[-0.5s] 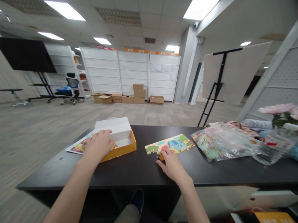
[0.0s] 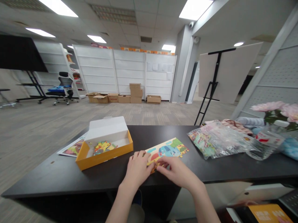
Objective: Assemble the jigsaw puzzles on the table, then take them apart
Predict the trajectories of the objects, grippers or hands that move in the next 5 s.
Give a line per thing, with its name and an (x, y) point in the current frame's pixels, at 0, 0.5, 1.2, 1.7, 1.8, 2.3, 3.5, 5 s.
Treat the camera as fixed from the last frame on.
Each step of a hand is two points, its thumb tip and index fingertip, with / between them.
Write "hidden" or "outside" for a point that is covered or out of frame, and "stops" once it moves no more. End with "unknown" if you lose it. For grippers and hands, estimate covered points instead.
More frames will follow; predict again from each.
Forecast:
partly assembled jigsaw puzzle: (165, 152) (165, 157) (162, 158) stops
stack of colorful puzzle pieces: hidden hidden hidden (168, 154) (164, 153) (156, 151) (160, 153) (157, 153)
left hand: (153, 161)/(151, 157) (157, 171)/(157, 161) (159, 169)/(160, 157) (162, 154)/(160, 147) (161, 150)/(162, 147) (160, 153)/(157, 150) (164, 152)/(162, 150) (160, 153)/(157, 150)
right hand: (160, 166)/(157, 165) (186, 154)/(191, 157) (195, 148)/(195, 147) (174, 147)/(176, 149) (168, 147)/(171, 149) (181, 159)/(186, 155) (164, 150)/(166, 152) (176, 149)/(178, 150)

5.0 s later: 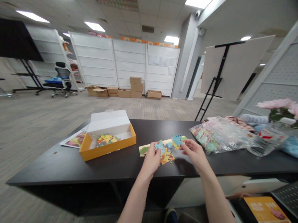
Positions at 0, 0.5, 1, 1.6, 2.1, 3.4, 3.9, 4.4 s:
partly assembled jigsaw puzzle: (167, 152) (167, 152) (167, 152) (167, 152) (167, 152) (168, 144) (165, 150) (170, 150)
stack of colorful puzzle pieces: (160, 147) (156, 145) (154, 146) (158, 147) (147, 143) (155, 147) (148, 144) (151, 144)
left hand: (163, 147)/(160, 144) (159, 145)/(153, 139) (152, 143)/(149, 140) (152, 141)/(152, 141) (146, 143)/(142, 138) (156, 145)/(151, 140) (147, 144)/(143, 139) (151, 145)/(147, 140)
right hand: (179, 144)/(181, 145) (169, 149)/(170, 150) (170, 157)/(174, 156) (164, 145)/(166, 144) (162, 160)/(164, 158) (173, 143)/(173, 143) (179, 151)/(183, 152) (188, 150)/(191, 148)

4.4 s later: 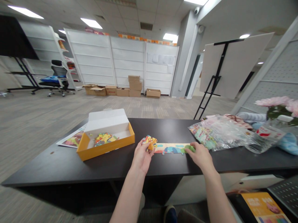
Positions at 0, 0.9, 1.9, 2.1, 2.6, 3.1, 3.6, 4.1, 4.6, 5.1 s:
partly assembled jigsaw puzzle: (169, 149) (162, 149) (162, 149) (162, 149) (162, 149) (162, 149) (162, 149) (162, 149) (157, 149) (155, 147)
stack of colorful puzzle pieces: (150, 143) (149, 144) (160, 146) (155, 144) (156, 145) (161, 146) (146, 139) (108, 132) (108, 139) (108, 139)
left hand: (150, 143)/(146, 138) (150, 142)/(146, 138) (159, 145)/(155, 138) (154, 143)/(152, 138) (154, 142)/(151, 139) (157, 138)/(155, 139) (144, 140)/(137, 130) (107, 133)/(102, 123) (125, 133)/(126, 126) (160, 154)/(161, 154)
right hand: (187, 148)/(190, 146) (194, 138)/(197, 138) (172, 143)/(172, 144) (177, 157)/(179, 153) (177, 160)/(179, 156) (185, 139)/(184, 141) (173, 141)/(172, 143) (171, 152)/(173, 148) (172, 153)/(174, 145) (175, 150)/(178, 147)

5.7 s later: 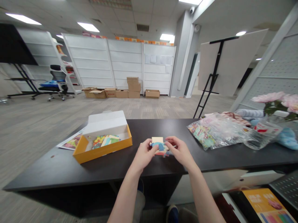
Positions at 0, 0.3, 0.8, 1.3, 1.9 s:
blue and cream puzzle pieces: (158, 144) (149, 140) (152, 141) (154, 146) (147, 141)
left hand: (160, 145)/(159, 143) (150, 138)/(150, 138) (152, 138)/(153, 139) (155, 141)/(156, 145) (145, 137)/(147, 140)
right hand: (166, 144)/(165, 142) (163, 154)/(165, 146) (166, 145)/(170, 145) (158, 139)/(159, 140) (155, 156)/(158, 153)

